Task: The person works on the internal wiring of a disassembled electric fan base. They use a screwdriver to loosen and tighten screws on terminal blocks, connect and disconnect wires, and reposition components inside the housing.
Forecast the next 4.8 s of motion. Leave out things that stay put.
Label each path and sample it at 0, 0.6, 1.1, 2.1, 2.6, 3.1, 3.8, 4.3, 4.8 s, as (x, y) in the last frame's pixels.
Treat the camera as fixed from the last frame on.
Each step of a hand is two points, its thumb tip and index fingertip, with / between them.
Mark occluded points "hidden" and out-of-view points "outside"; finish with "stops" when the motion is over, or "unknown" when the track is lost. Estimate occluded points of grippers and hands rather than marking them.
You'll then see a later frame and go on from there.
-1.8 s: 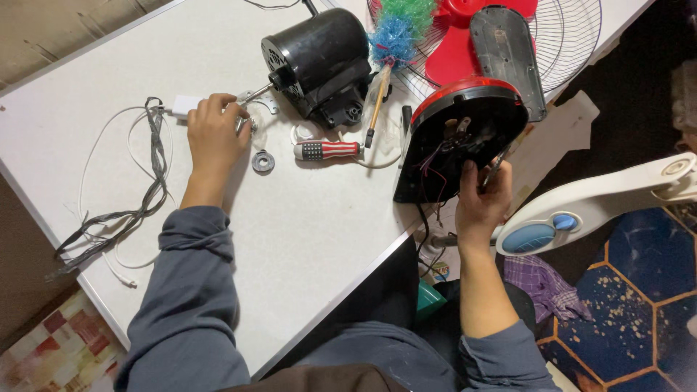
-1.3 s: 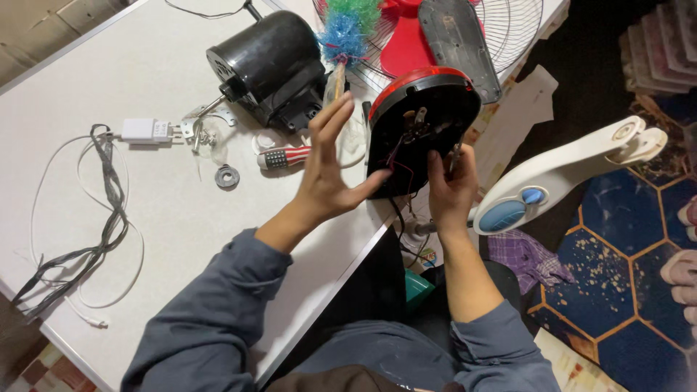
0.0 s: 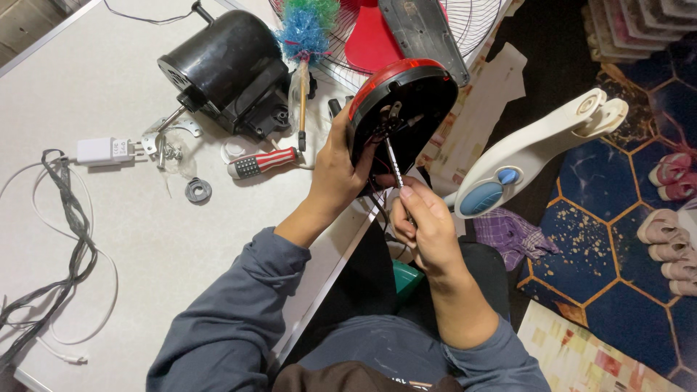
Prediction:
thin metal hand tool: (397, 176) (399, 177) (408, 192) (402, 173) (398, 175) (402, 174) (411, 186) (408, 157) (411, 151)
left hand: (374, 141)/(351, 99) (374, 141)/(352, 100) (374, 142)/(351, 102) (370, 140)/(377, 121) (370, 142)/(370, 108) (372, 145)/(368, 134) (373, 147)/(369, 141) stops
right hand: (407, 188)/(381, 183) (409, 189)/(381, 186) (413, 185)/(405, 199) (409, 188)/(390, 182) (409, 190)/(387, 182) (412, 189)/(388, 180) (415, 183)/(407, 193) (427, 180)/(419, 160) (430, 176)/(431, 167)

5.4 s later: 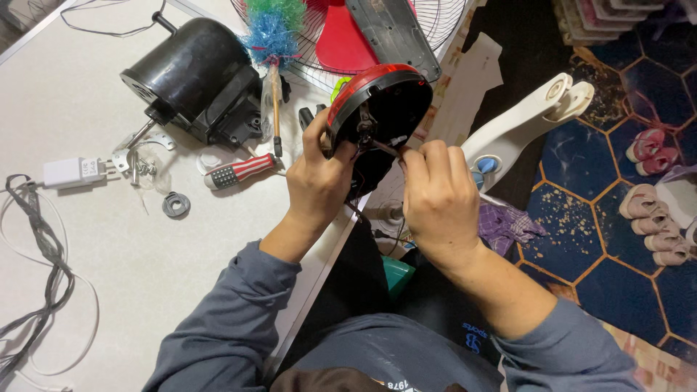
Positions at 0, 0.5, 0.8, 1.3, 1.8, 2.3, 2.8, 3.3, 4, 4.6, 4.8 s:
black and red fan base: (378, 121) (380, 124) (380, 125) (391, 120) (375, 120) (385, 120) (387, 124) (388, 131) (405, 124) (411, 133) (414, 131)
thin metal hand tool: (390, 150) (405, 161) (432, 156) (403, 155) (404, 167) (396, 161) (431, 144) (426, 149) (446, 160) (448, 152) (449, 152)
small round switch with wires: (365, 137) (366, 135) (366, 134) (376, 137) (364, 130) (374, 132) (374, 132) (374, 132) (390, 132) (385, 208) (387, 208)
left hand: (352, 149)/(351, 143) (356, 154)/(349, 140) (364, 154)/(352, 131) (370, 162)/(363, 146) (358, 153)/(349, 114) (358, 155)/(366, 150) (363, 163)/(359, 157) (129, 161)/(120, 158) (384, 154)/(366, 138) (375, 225)/(385, 224) (373, 229)/(381, 226)
right hand: (413, 169)/(410, 157) (410, 176)/(411, 162) (415, 158)/(424, 144) (382, 152)/(383, 146) (380, 167)/(381, 161) (373, 165)/(372, 160) (403, 151)/(425, 132) (400, 150)/(406, 144) (413, 163)/(427, 140) (422, 149)/(434, 129) (424, 148)/(435, 127)

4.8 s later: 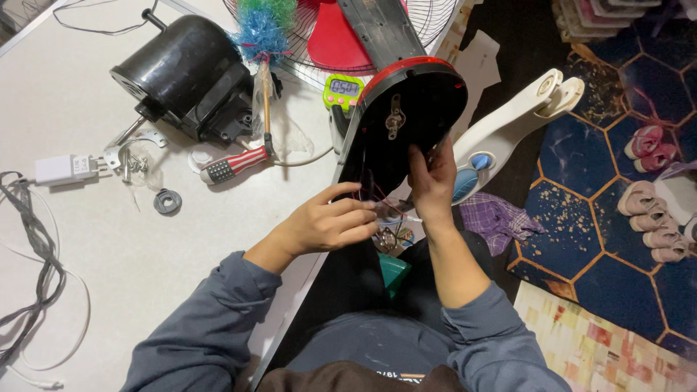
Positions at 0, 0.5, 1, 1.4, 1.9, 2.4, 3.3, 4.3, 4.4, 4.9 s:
black and red fan base: (403, 131) (397, 127) (357, 126) (353, 127) (353, 127) (360, 127) (374, 136) stops
thin metal hand tool: (438, 150) (423, 150) (408, 149) (404, 148) (405, 147) (407, 152) (368, 219) hidden hidden (430, 201)
small round switch with wires: (378, 207) hidden hidden hidden hidden hidden (356, 206) (405, 203) (408, 202) (424, 199)
left hand: (363, 228)/(371, 224) (372, 165)/(373, 151) (356, 133)/(317, 117) (351, 133)/(325, 126) (360, 137)/(327, 118) (343, 132)/(332, 102) (356, 193)/(353, 136) (359, 186)/(352, 142) stops
right hand: (413, 147)/(424, 126) (409, 148)/(419, 127) (385, 152)/(393, 147) (382, 153)/(388, 144) (383, 153)/(389, 142) (383, 155)/(388, 144) (364, 220)/(361, 187) (420, 193)/(416, 179) (398, 208)/(387, 178) (421, 201)/(422, 188)

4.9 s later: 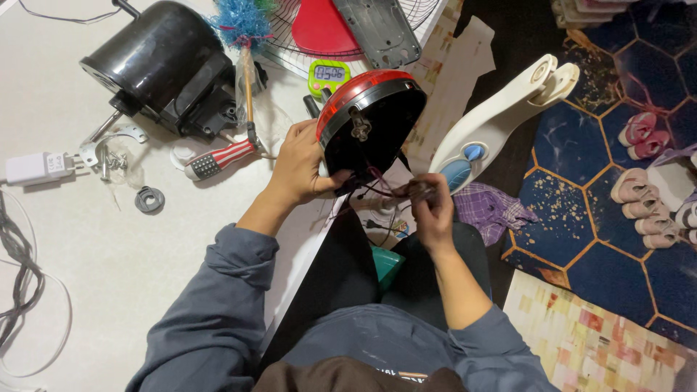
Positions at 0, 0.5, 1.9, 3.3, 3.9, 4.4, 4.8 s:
black and red fan base: (368, 126) (350, 123) (382, 113) (381, 113) (381, 113) (382, 113) (377, 112)
thin metal hand tool: (425, 194) (466, 194) (446, 203) (431, 204) (441, 196) (440, 195) (446, 212)
small round switch with wires: (418, 192) (434, 193) (402, 194) stops
left hand: (350, 179)/(344, 132) (338, 169)/(335, 139) (390, 192)/(397, 180) (385, 193)/(378, 190) (386, 186)/(393, 175) (389, 191)/(389, 180) (387, 191)/(381, 188)
right hand: (416, 194)/(417, 181) (448, 194)/(443, 191) (421, 202)/(418, 198) (419, 192)/(416, 182) (421, 193)/(415, 197) (420, 193)/(412, 192) (414, 197)/(425, 190)

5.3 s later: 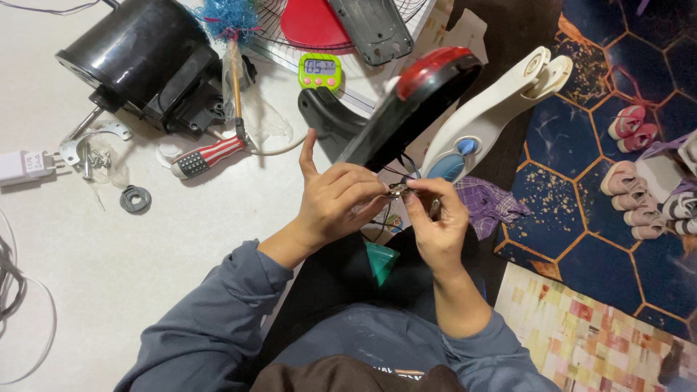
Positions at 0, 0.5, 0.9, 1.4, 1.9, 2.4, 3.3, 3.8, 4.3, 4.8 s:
black and red fan base: (401, 114) (384, 134) (385, 133) (395, 106) (386, 103) (442, 103) (407, 104) (413, 124) (468, 110) (407, 101)
thin metal hand tool: (435, 207) (427, 173) (421, 151) (416, 129) (418, 111) (428, 112) (456, 114) (472, 115) (508, 116) (453, 117)
small round switch with wires: (397, 191) (360, 163) (342, 147) (344, 121) (420, 184) (420, 184) hidden hidden hidden hidden
white sheathed motor cable: (281, 151) (281, 151) (281, 151) (287, 134) (292, 122) (296, 112) (318, 101) (317, 128) (286, 105) (259, 72)
left hand: (389, 193)/(382, 189) (352, 167)/(346, 158) (336, 155)/(329, 148) (337, 149)/(329, 137) (284, 135)/(270, 85) (285, 126)/(288, 126) (313, 153)/(327, 103) (315, 162)/(332, 154) (280, 119)/(279, 117) (317, 160)/(313, 101)
right hand: (405, 195)/(411, 184) (398, 153)/(395, 145) (396, 154)/(396, 150) (398, 134)/(405, 120) (398, 116)/(409, 103) (466, 111)/(457, 107) (434, 113)/(434, 104) (445, 128)/(439, 103) (484, 124)/(484, 103) (434, 118)/(441, 105)

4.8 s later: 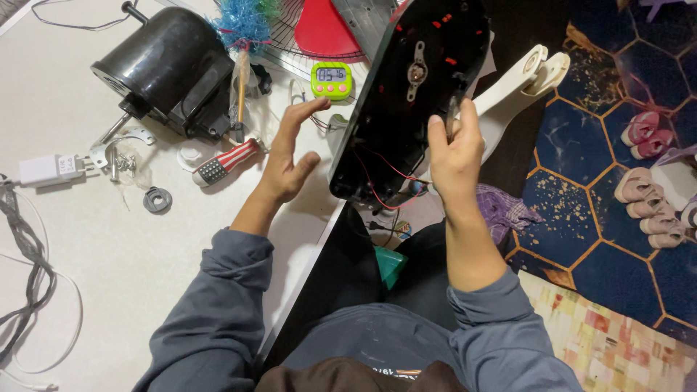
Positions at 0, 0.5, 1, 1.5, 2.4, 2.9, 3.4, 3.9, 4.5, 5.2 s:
black and red fan base: (408, 103) (352, 88) (359, 94) (312, 90) (321, 92) (331, 94) (342, 92) (352, 94) (361, 100) (373, 104)
thin metal hand tool: (452, 118) (422, 154) (422, 156) (405, 182) (338, 173) (372, 174) (406, 173) (410, 180) (432, 183) (409, 187)
small round switch with wires: hidden (385, 152) (394, 148) (379, 174) hidden hidden hidden hidden hidden hidden
left hand: (322, 158)/(319, 103) (314, 159)/(298, 99) (318, 168)/(306, 107) (300, 156)/(274, 101) (304, 163)/(273, 105) (312, 163)/(282, 106) (317, 165)/(287, 108) (320, 167)/(293, 108) (332, 162)/(294, 104) (337, 161)/(356, 147)
right hand: (434, 119)/(441, 107) (398, 149)/(395, 129) (391, 155)/(393, 146) (376, 181)/(377, 160) (341, 174)/(337, 146) (344, 172)/(339, 155) (381, 169)/(382, 166) (392, 181)/(387, 170) (419, 180)/(412, 175) (391, 205)/(381, 196)

